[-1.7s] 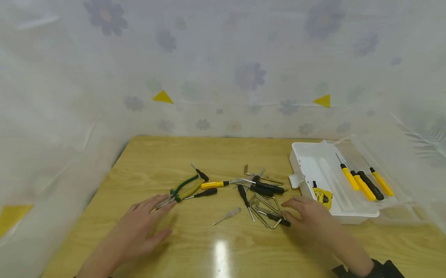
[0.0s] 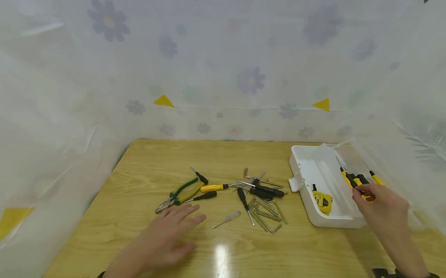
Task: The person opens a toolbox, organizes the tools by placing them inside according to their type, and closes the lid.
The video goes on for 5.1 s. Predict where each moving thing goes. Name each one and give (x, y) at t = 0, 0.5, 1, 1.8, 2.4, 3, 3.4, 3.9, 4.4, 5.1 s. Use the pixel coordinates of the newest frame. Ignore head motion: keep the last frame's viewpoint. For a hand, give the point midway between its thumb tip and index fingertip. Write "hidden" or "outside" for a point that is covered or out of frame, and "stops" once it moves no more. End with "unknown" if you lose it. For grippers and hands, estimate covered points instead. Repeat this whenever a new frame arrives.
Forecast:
large black and green screwdriver: (269, 191) (269, 191) (269, 191) (269, 191) (268, 200) (272, 195) (287, 185) (330, 176) (350, 177) (352, 181)
left hand: (202, 230) (212, 238) (208, 233) (174, 218) (174, 218) (174, 219) (182, 220) (199, 226) (210, 237) (211, 240)
right hand: (358, 191) (358, 190) (351, 190) (270, 200) (277, 211) (284, 207) (298, 196) (340, 190) (359, 190) (362, 194)

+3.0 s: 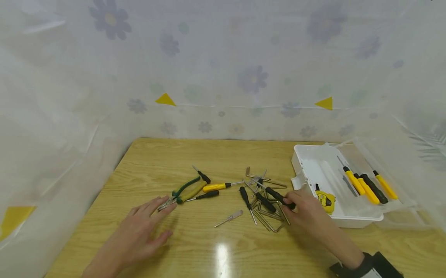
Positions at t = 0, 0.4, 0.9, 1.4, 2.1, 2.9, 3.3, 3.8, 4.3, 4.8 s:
large black and green screwdriver: (275, 195) (290, 184) (334, 175) (354, 176) (356, 180) stops
large black and green screwdriver: (263, 201) (263, 201) (263, 201) (263, 201) (263, 201) (263, 201) (263, 201) (263, 201) (267, 203) (280, 213)
left hand: (177, 218) (184, 219) (201, 225) (212, 236) (213, 239) (209, 237) (197, 226) (175, 216) stops
right hand: (287, 206) (301, 196) (344, 190) (363, 190) (366, 194) (372, 192) (357, 188) (298, 201) (274, 224) (286, 221)

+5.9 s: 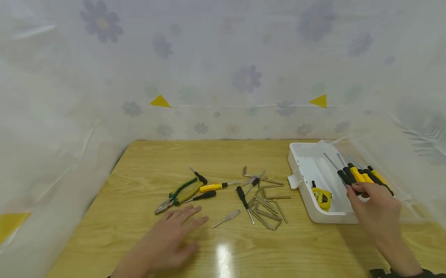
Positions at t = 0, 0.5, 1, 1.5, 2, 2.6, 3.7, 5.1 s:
medium black screwdriver: (244, 200) (244, 200) (244, 200) (244, 200) (244, 200) (244, 202) (264, 216) (339, 159)
left hand: (205, 231) (213, 242) (212, 242) (210, 242) (193, 231) (188, 230) (189, 230) (207, 228)
right hand: (353, 188) (359, 188) (358, 183) (358, 183) (319, 190) (255, 226) (284, 229) (351, 170)

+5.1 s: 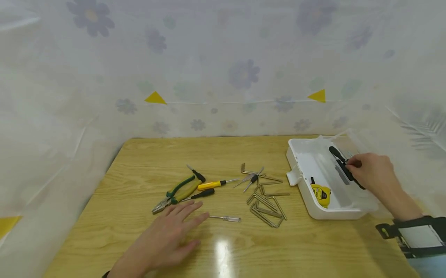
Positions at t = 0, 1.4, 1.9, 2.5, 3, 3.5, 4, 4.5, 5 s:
clear tester screwdriver: (226, 219) (226, 219) (226, 218) (248, 226) (283, 207) (324, 172) (359, 176) (350, 178) hidden
left hand: (206, 228) (187, 220) (185, 222) (186, 224) (186, 223) (201, 228) (222, 236) (233, 240) (216, 216)
right hand: (350, 167) (279, 199) (242, 226) (263, 230) (292, 214) (339, 188) (371, 188) (361, 189) (271, 191)

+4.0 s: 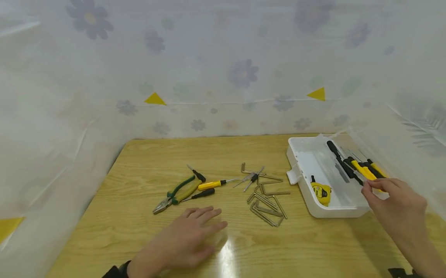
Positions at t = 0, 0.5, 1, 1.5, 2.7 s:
clear tester screwdriver: (358, 174) (349, 176) hidden hidden hidden
left hand: (223, 236) (233, 239) (216, 216) (174, 195) unknown
right hand: (371, 186) (361, 188) (271, 191) (225, 188) unknown

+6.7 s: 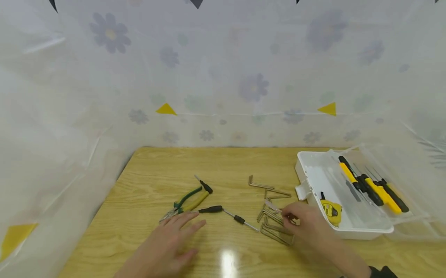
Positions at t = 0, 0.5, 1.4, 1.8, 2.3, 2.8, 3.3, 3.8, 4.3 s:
clear tester screwdriver: (273, 207) (323, 187) (365, 184) (362, 179) (359, 172) hidden hidden hidden hidden
double-ended screwdriver shaft with black collar: (239, 219) (239, 219) (239, 219) (239, 219) (239, 219) (239, 219) (242, 221) (254, 243) (261, 228)
left hand: (204, 234) (211, 223) (238, 243) (237, 246) (232, 243) (203, 228) (196, 228) stops
right hand: (285, 219) (332, 200) (375, 194) (372, 192) (369, 180) (290, 213) (258, 252) (270, 249) (280, 244)

